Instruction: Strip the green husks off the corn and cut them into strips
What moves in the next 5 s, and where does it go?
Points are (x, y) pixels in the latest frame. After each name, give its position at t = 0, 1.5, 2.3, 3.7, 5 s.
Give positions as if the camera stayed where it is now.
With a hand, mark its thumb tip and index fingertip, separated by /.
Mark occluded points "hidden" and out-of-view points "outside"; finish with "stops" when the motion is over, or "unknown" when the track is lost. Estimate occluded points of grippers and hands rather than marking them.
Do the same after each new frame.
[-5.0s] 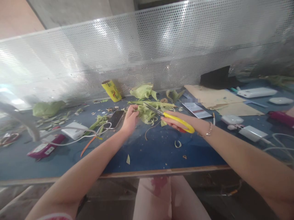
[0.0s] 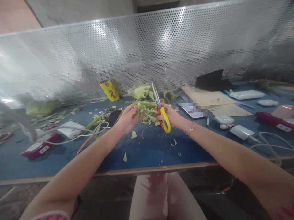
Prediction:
scissors with yellow and red handles: (161, 110) (158, 110) (162, 114) (161, 116) (165, 115)
narrow green husk piece: hidden (147, 129) (136, 124) (136, 125) (132, 135)
left hand: (137, 106)/(140, 105) (154, 119)/(151, 124) (142, 109)/(143, 113) (143, 111)/(143, 116) unknown
right hand: (156, 119)/(157, 109) (152, 120)/(154, 109) (158, 118)/(157, 110) (156, 118)/(158, 115) (160, 117)/(164, 115)

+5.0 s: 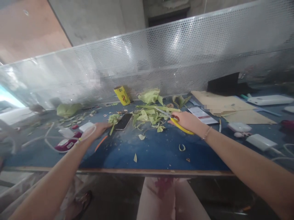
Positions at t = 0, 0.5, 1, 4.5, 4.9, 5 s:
scissors with yellow and red handles: (174, 119) (173, 121) (177, 126) (171, 123) stops
bunch of green corn husks: (150, 97) (150, 97) (150, 97) (151, 95) (146, 111) (145, 111)
white charging cable: hidden (77, 152) (96, 127) stops
right hand: (169, 121)/(173, 119) (169, 123)/(173, 120) (178, 129)/(178, 128) (151, 78)/(151, 80) (143, 100)/(140, 97) (147, 100)/(142, 96)

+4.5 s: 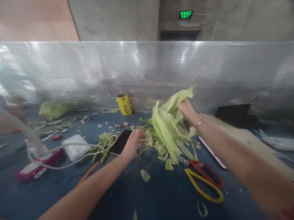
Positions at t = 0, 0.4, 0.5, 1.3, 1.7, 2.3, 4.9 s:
bunch of green corn husks: (168, 122) (163, 149) (163, 149) (162, 147) (163, 151) (160, 153) (171, 177)
left hand: (140, 130)/(144, 134) (154, 143)/(149, 134) (153, 142)/(147, 133) (148, 139)/(144, 131) (150, 143)/(144, 131) (147, 141)/(144, 131) (155, 147)/(159, 145)
right hand: (169, 100)/(168, 101) (163, 135)/(157, 126) (170, 137)/(160, 125) (163, 145)/(150, 137) (165, 146)/(158, 146) (163, 147)/(159, 147) (162, 147)/(153, 134)

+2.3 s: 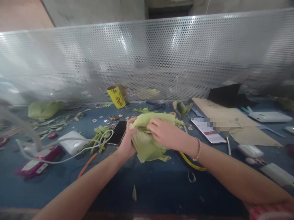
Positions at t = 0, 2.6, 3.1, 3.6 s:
bunch of green corn husks: (151, 137) (161, 156) (161, 152) (163, 155)
long green husk leaf: hidden (146, 100) (154, 100) (157, 104)
left hand: (138, 129)/(135, 120) (147, 133)/(151, 131) (144, 131)/(148, 131) (140, 127)/(152, 130)
right hand: (154, 132)/(151, 133) (152, 132)/(144, 121) (150, 124)/(149, 113) (152, 123)/(148, 123)

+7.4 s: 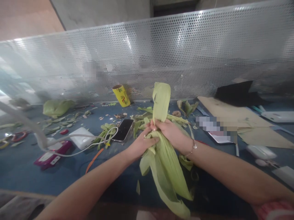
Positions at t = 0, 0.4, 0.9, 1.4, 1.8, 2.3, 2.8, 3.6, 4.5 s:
scissors with yellow and red handles: (192, 149) (192, 149) (192, 149) (192, 149) (192, 149) (191, 142) (194, 145) (192, 148) (192, 150)
bunch of green corn husks: (165, 164) (167, 162) (148, 97) (142, 100) stops
long green husk leaf: (161, 103) (182, 91) (224, 66) (165, 145) (161, 149) (153, 156) (147, 158) (146, 166) (146, 164)
left hand: (161, 138)/(159, 128) (157, 134)/(153, 127) (131, 91)/(139, 91) (166, 106)/(170, 111) (179, 130)/(177, 131) (158, 123)/(164, 129) (157, 128)/(157, 131) (164, 135)/(163, 144) (165, 136)/(165, 144)
right hand: (151, 118)/(155, 129) (158, 110)/(161, 121) (197, 91)/(197, 92) (188, 135)/(185, 132) (191, 137)/(190, 135) (194, 145)/(197, 145) (189, 151)/(190, 139) (186, 154)/(188, 148) (187, 152)/(199, 155)

